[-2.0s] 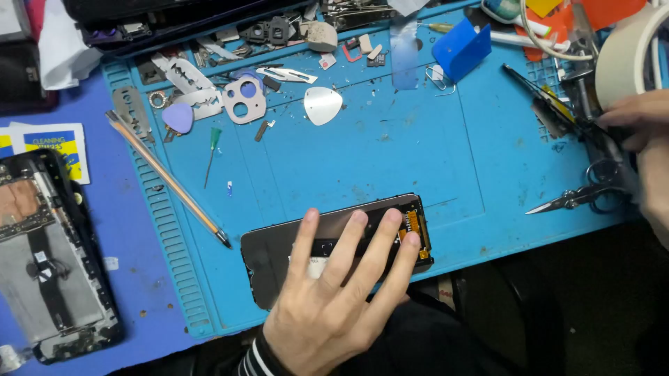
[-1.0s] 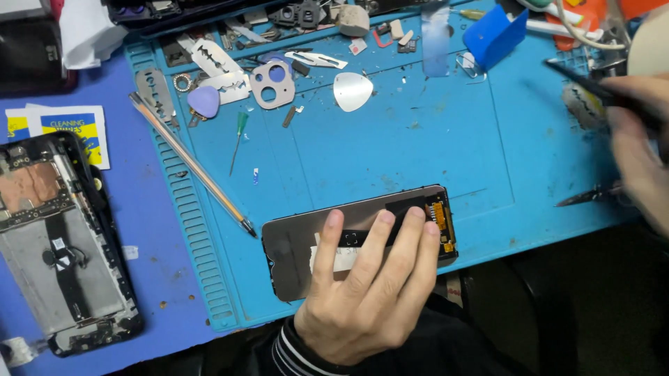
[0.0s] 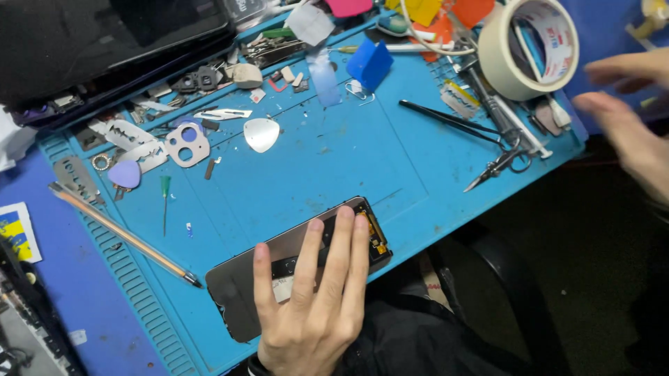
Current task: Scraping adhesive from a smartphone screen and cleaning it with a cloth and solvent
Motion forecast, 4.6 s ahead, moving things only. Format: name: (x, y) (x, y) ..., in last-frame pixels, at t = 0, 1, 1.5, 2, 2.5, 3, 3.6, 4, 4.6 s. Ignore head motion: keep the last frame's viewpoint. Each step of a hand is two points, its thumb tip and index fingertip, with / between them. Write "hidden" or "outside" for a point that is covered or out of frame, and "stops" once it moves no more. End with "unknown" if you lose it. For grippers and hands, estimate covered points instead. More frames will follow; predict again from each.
smartphone screen panel: (299, 268) (301, 275) (293, 275) stops
metal scalpel: hidden hidden hidden (422, 161) (416, 170) (410, 175) (402, 171) (382, 174) (384, 167)
left hand: (354, 242)/(360, 215) (355, 258)/(362, 225) (346, 253)/(344, 234) (341, 249)/(338, 221) (341, 239)/(335, 221) (341, 234)/(332, 230) (343, 235)/(334, 237) (342, 239)/(333, 234) (340, 241)/(335, 235)
right hand: (562, 100)/(576, 59) (509, 9)/(533, 5) (525, 63)/(528, 84) (393, 168)/(398, 157) (392, 188)/(389, 185) (374, 184)/(376, 193) (366, 185)/(372, 191) (354, 192)/(364, 186) (349, 186)/(364, 185)

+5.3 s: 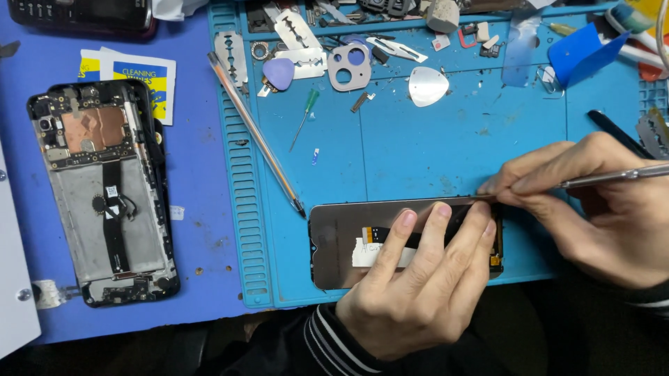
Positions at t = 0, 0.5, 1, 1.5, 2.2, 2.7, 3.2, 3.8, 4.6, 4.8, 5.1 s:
smartphone screen panel: (406, 242) (406, 241) (409, 240) (410, 242) (407, 242) (412, 238) (419, 249) (419, 249) (413, 242) stops
metal scalpel: (570, 184) (559, 182) (562, 181) (582, 186) (617, 168) (615, 293) outside (631, 200) (586, 192) (531, 190) (502, 191)
left hand: (494, 235)/(485, 228) (493, 241)/(485, 226) (494, 241)/(484, 227) (494, 239)/(487, 225) (488, 244)/(491, 223) (490, 291)/(491, 271) outside (371, 370)/(372, 364) (426, 250)/(445, 245) (423, 253)/(448, 243) (434, 263)/(445, 244)
right hand: (514, 191)/(531, 188) (505, 192)/(519, 189) (498, 187)/(513, 190) (508, 187)/(525, 195) (559, 159)/(552, 166) (535, 283)/(546, 285) (614, 261)/(622, 270) (619, 214)/(575, 195) (530, 200)/(513, 199) (480, 198)/(498, 194) (458, 200)/(461, 204)

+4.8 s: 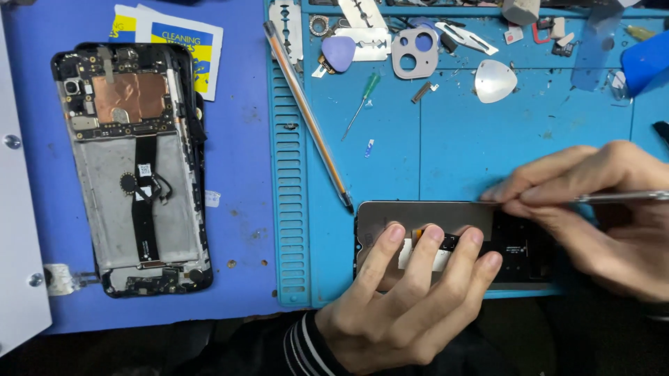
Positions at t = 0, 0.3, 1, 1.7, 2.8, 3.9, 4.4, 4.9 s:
smartphone screen panel: (453, 243) (454, 245) (510, 245) (513, 246) (509, 241) (528, 238) (546, 255) (548, 262)
metal scalpel: (580, 197) (553, 197) (626, 204) (610, 204) (599, 197) (600, 144) (616, 152) (630, 170)
left hand: (464, 260)/(493, 250) (476, 272)/(490, 252) (492, 281)/(501, 282) (518, 270)/(505, 269) (516, 265)/(506, 267) (444, 275)/(454, 222) (463, 266)/(478, 265) (470, 274)/(486, 262)
right hand: (520, 203)/(543, 200) (500, 205)/(503, 209) (573, 195)/(560, 202) (546, 200)/(545, 203) (542, 206)/(561, 208) (568, 138)/(563, 149) (583, 154)/(560, 151) (590, 181)/(571, 178)

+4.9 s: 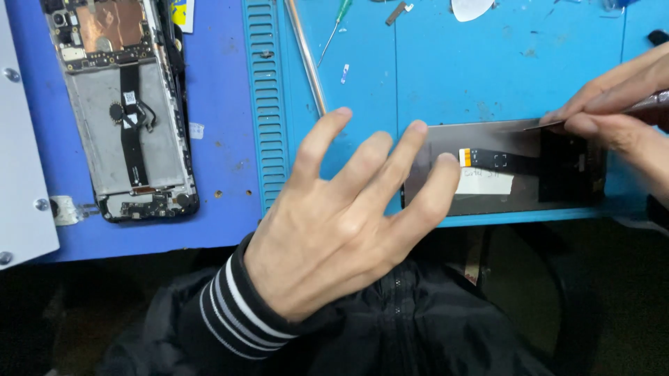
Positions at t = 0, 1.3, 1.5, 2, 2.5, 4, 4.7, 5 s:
smartphone screen panel: (504, 167) (481, 177) (481, 175) (477, 175) (478, 175) (476, 173) (492, 177) (500, 178)
metal scalpel: (622, 109) (589, 149) (586, 150) (560, 138) (530, 129) (534, 124) (628, 153) (641, 146)
left hand: (428, 186)/(443, 172) (452, 204)/(443, 215) (452, 201)/(446, 213) (446, 198)/(442, 219) (447, 200)/(439, 223) (445, 199)/(440, 216) (456, 203)/(455, 212) (453, 219)/(462, 206)
right hand: (581, 124)/(562, 125) (532, 153)/(523, 163) (526, 159)/(517, 164) (502, 142)/(502, 160) (480, 142)/(492, 151) (495, 146)/(487, 143) (585, 154)/(568, 167) (616, 137)/(608, 137)

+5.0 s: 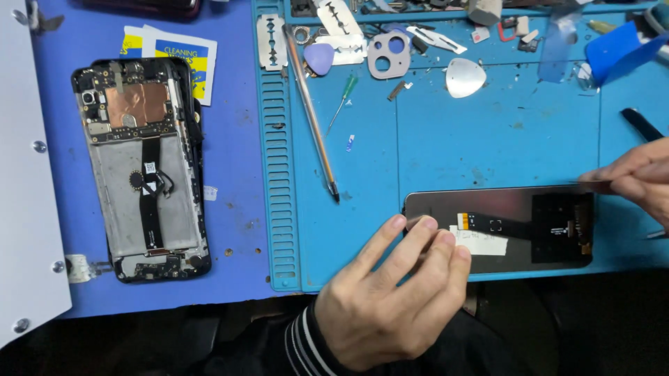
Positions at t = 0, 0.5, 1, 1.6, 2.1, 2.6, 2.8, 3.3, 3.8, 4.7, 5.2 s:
smartphone screen panel: (499, 230) (503, 224) (559, 249) (550, 273) (513, 285) (508, 271) (498, 275) stops
metal scalpel: (632, 180) outside (603, 179) (580, 281) (637, 272) (650, 178) (641, 195) (623, 217) (610, 229) (624, 213) (623, 210)
left hand: (455, 268)/(463, 253) (478, 269)/(466, 173) (502, 298)/(552, 191) outside/(617, 325) (511, 297)/(527, 272) (532, 266)/(546, 241) (529, 265)/(542, 248) (531, 277)/(548, 247) (530, 279)/(543, 248) (531, 274)/(545, 247) (537, 272)/(546, 249)
right hand: (609, 171)/(601, 170) outside/(637, 147) (581, 228)/(568, 175) (546, 304)/(555, 283) (610, 278)/(583, 269) (611, 179)/(635, 168) (594, 193)/(621, 192) (555, 200)/(543, 206) (551, 219)/(531, 220) (558, 201)/(538, 202) (552, 205)/(538, 202)

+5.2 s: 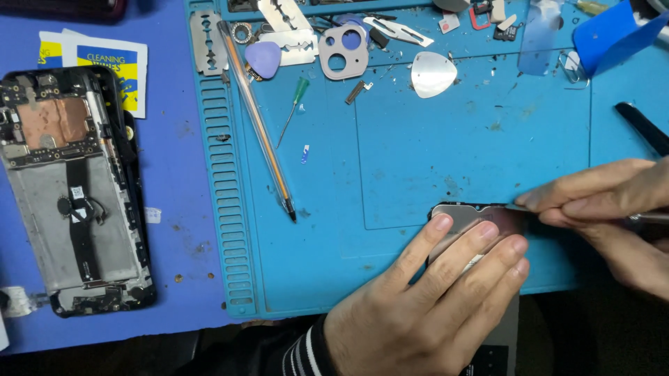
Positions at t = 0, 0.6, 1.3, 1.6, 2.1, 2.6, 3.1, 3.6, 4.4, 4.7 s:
metal scalpel: (617, 216) (604, 195) (614, 198) (592, 198) (596, 202) (602, 201) (606, 201) (611, 190) (601, 197) (596, 199)
left hand: (513, 294)/(524, 267) (496, 307)/(523, 265) stops
right hand: (539, 211)/(525, 207) (530, 206)/(560, 207) (537, 202)/(565, 208) (523, 207)/(551, 204) (524, 209)/(559, 204) (530, 205)/(569, 202) (530, 205)/(569, 204) (533, 199)/(580, 201) (527, 201)/(569, 207) (524, 205)/(567, 210)

